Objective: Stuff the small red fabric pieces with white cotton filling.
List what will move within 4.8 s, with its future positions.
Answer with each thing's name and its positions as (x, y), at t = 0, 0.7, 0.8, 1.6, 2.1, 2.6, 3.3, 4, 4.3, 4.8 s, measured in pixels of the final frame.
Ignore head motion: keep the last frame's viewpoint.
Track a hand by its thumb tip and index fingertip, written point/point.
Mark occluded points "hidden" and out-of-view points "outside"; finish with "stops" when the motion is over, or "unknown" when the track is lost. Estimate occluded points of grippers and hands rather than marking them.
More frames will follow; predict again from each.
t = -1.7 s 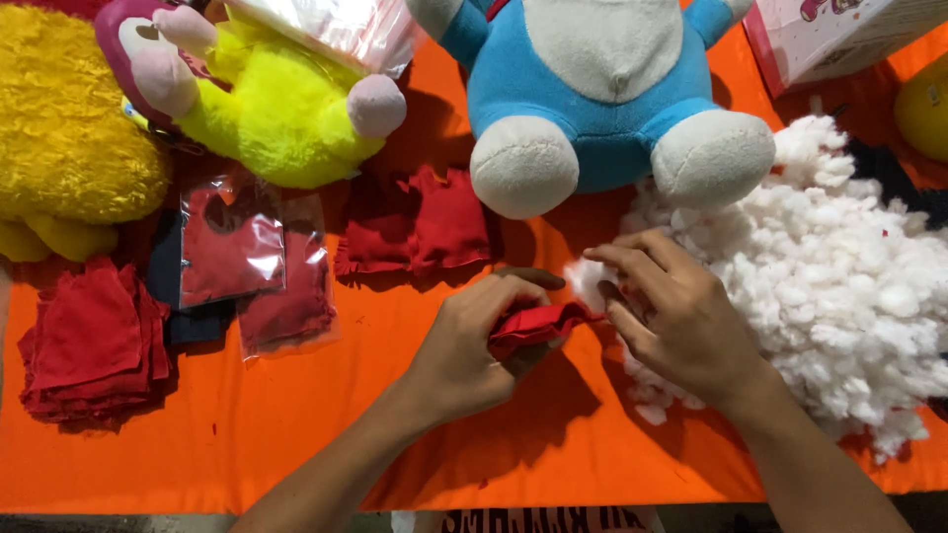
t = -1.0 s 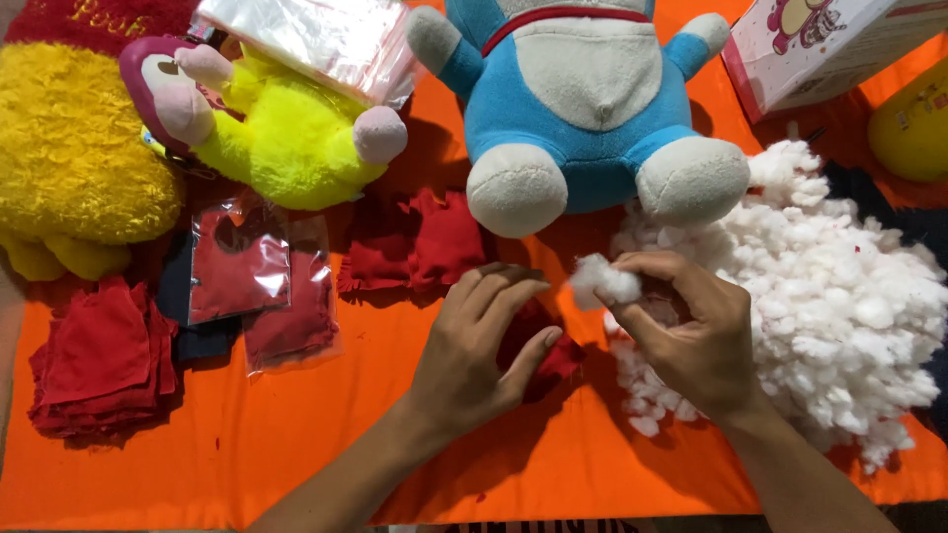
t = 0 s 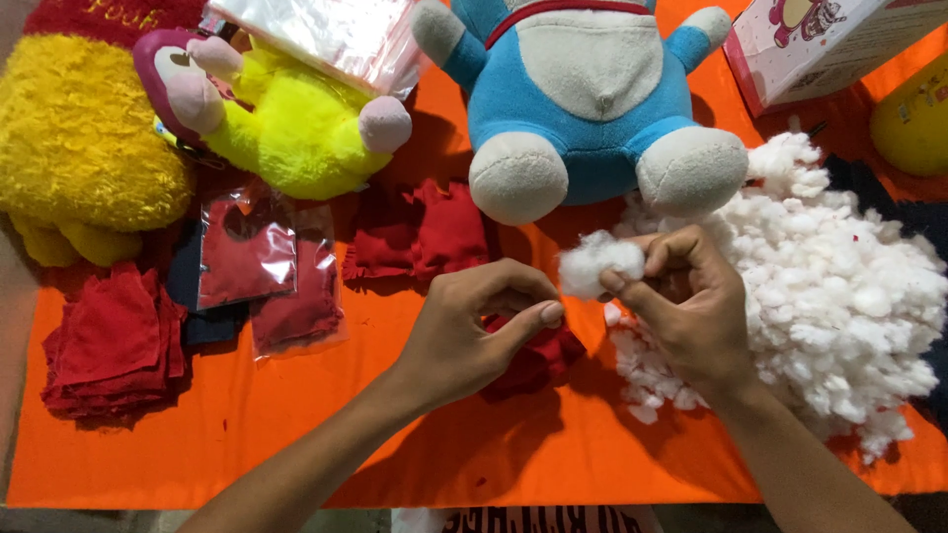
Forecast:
tuft of white cotton filling: (598, 264) (603, 275) (600, 271) (595, 276) (575, 291) (588, 299) (578, 295) (585, 294) (596, 285) (571, 283)
left hand: (553, 304)/(558, 293) (569, 303)/(572, 299) (565, 299)/(565, 292) (568, 309)/(579, 299) (565, 307)/(565, 259) (569, 320)/(576, 319) (570, 318)/(565, 274) (557, 309)/(567, 297) stops
right hand: (610, 276)/(656, 274) (630, 274)/(659, 275) (632, 269)/(655, 263) (633, 278)/(649, 244) (587, 314)/(579, 281) (609, 301)/(606, 294) (605, 302)/(600, 275) (607, 284)/(608, 288) (633, 266)/(638, 269) (583, 307)/(589, 270)

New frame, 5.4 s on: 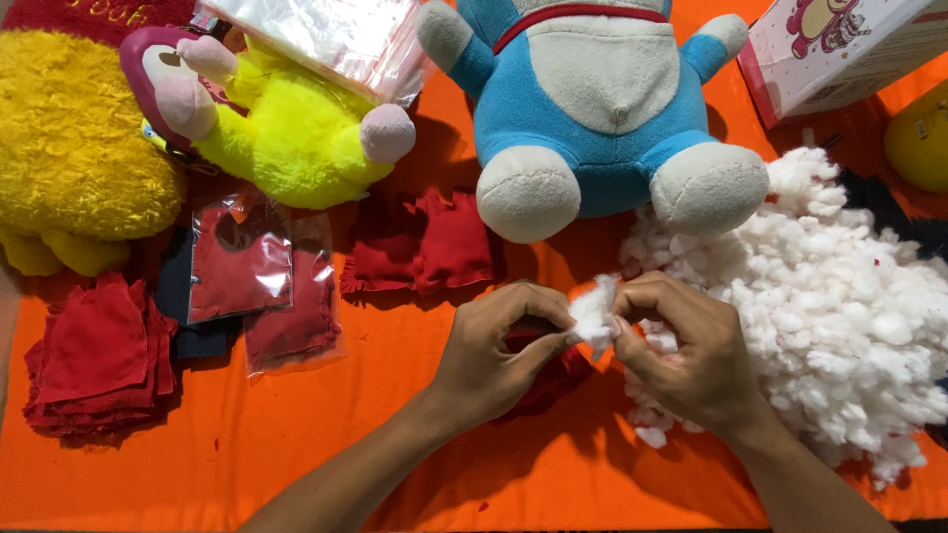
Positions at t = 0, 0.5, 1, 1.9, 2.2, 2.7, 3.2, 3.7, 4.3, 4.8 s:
small red fabric pouch: (548, 367) (548, 367) (552, 373) (567, 364) (577, 383) (580, 345) (571, 328) (578, 339) (584, 351) (585, 349)
tuft of white cotton filling: (594, 314) (607, 317) (620, 309) (626, 287) (617, 291) (611, 285) stops
left hand: (569, 331)/(570, 325) (569, 323)/(565, 317) (569, 344)/(568, 313) (585, 386)/(569, 338) (591, 354)/(575, 351) (607, 364)/(585, 299) (574, 360)/(570, 335) (580, 364)/(572, 347) (583, 372)/(595, 339) (583, 375)/(593, 339)
right hand: (608, 313)/(611, 318) (637, 307)/(646, 321) (633, 305)/(649, 311) (632, 299)/(626, 273) (625, 314)/(622, 292) (603, 335)/(587, 307) (604, 321)/(604, 312) (640, 284)/(640, 279) (634, 302)/(622, 275) (644, 325)/(613, 293)

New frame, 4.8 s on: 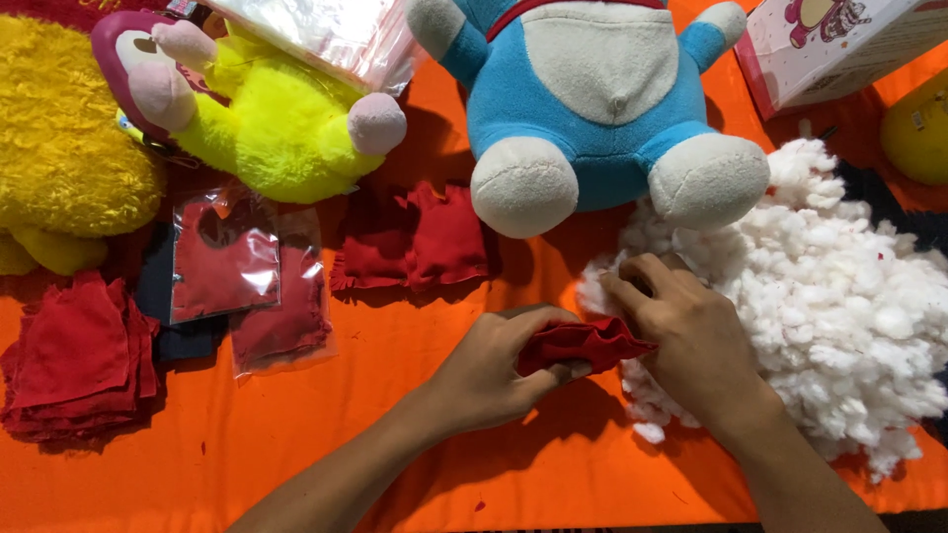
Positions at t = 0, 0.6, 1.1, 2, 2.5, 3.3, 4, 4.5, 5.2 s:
small red fabric pouch: (581, 345) (576, 339) (577, 340) (563, 327) (560, 329) (564, 331) (569, 331) (565, 342) (574, 342)
left hand: (578, 370)/(589, 334) (569, 357)/(583, 321) (581, 364)/(585, 324) (570, 348)/(573, 304) (569, 347)/(573, 305) (565, 351)/(579, 308) (568, 351)/(586, 314) (584, 369)/(586, 341) (587, 368)/(598, 334)
right hand: (639, 319)/(607, 287) (649, 270)/(615, 242) (636, 279)/(640, 260) (611, 318)/(618, 298) (597, 345)/(607, 304) (606, 338)/(604, 312) (607, 341)/(593, 315) (593, 351)/(573, 346) (596, 356)/(586, 351)

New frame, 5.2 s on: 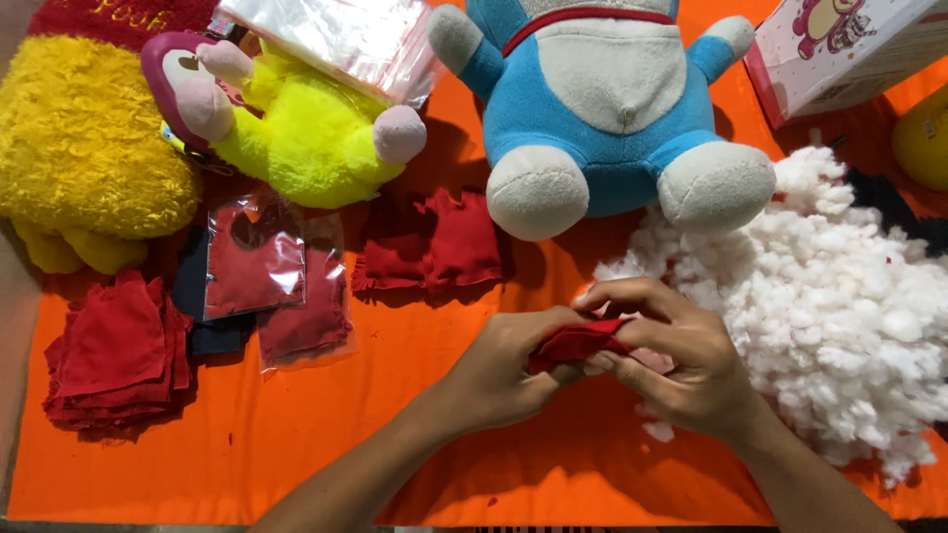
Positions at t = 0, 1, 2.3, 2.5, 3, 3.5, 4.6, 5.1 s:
left hand: (591, 368)/(602, 335) (573, 366)/(601, 339) (558, 368)/(590, 324) (561, 367)/(597, 333) (570, 359)/(582, 331) (562, 367)/(587, 343) (576, 369)/(590, 344) (577, 373)/(593, 344)
right hand: (600, 355)/(590, 351) (596, 367)/(607, 367) (592, 369)/(579, 335) (605, 369)/(614, 363) (613, 361)/(605, 336) (593, 364)/(611, 355) (608, 377)/(619, 372) (602, 382)/(597, 379)

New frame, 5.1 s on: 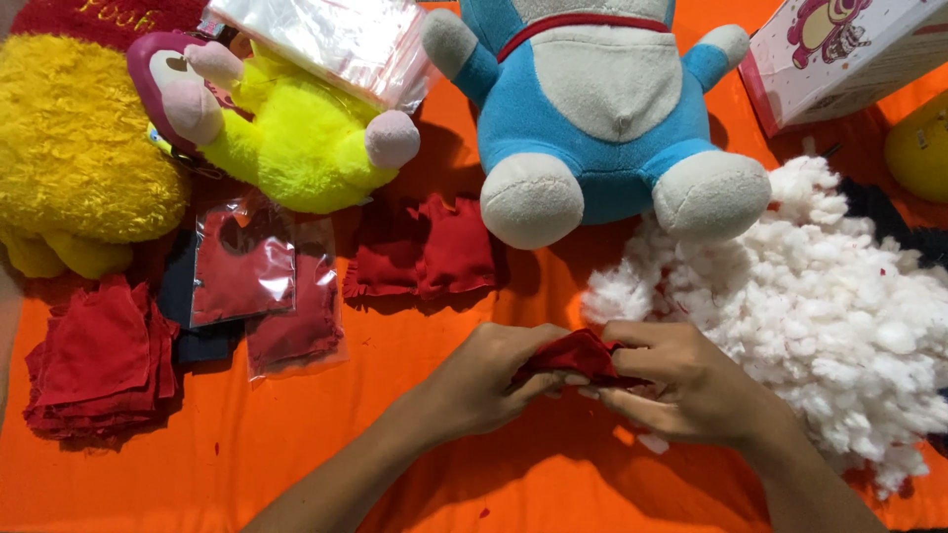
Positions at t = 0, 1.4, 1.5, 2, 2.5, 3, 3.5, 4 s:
left hand: (569, 377)/(586, 348) (574, 366)/(568, 357) (581, 369)/(572, 354) (578, 365)/(570, 347) (564, 352)/(582, 339) (577, 379)/(575, 372) (582, 392)/(558, 385) (584, 390)/(558, 385)
right hand: (594, 387)/(590, 383) (580, 389)/(582, 370) (586, 390)/(587, 381) (581, 397)/(576, 381) (588, 359)/(592, 335) (668, 283)/(652, 269) (597, 297)/(602, 284) (595, 325)/(592, 297)

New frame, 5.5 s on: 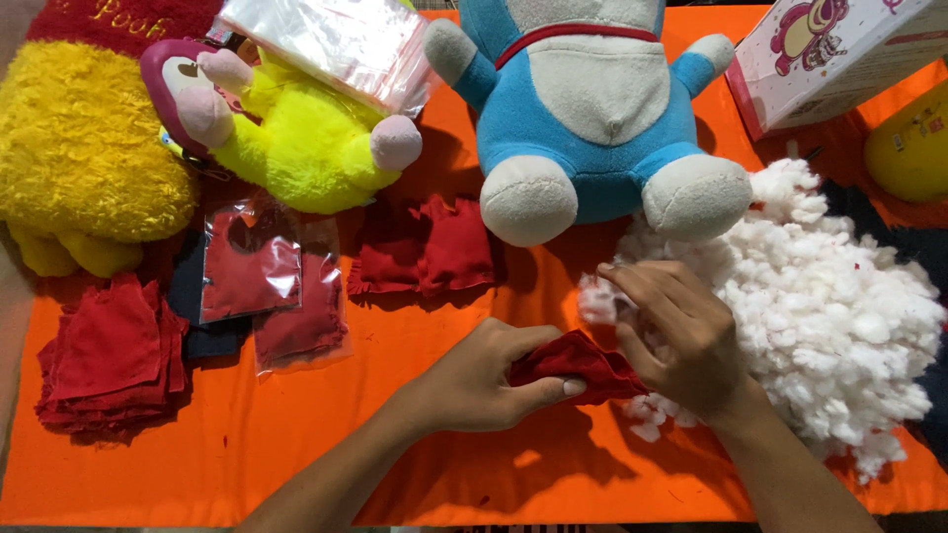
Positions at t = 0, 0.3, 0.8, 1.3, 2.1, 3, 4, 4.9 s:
small red fabric pouch: (579, 366) (582, 367) (576, 358) (552, 315) (568, 343) stops
left hand: (581, 380)/(557, 387) (585, 382)/(560, 386) (576, 372)/(553, 378) (548, 324)/(550, 313) (574, 363)/(579, 321) (571, 362)/(579, 319) (574, 367)/(580, 321) (573, 367)/(587, 339)
right hand: (614, 300)/(602, 277) (613, 300)/(597, 287) (621, 287)/(601, 283) (624, 284)/(616, 273) (618, 344)/(613, 330) (602, 369)/(602, 339) (599, 362)/(599, 359) (589, 365)/(601, 339)

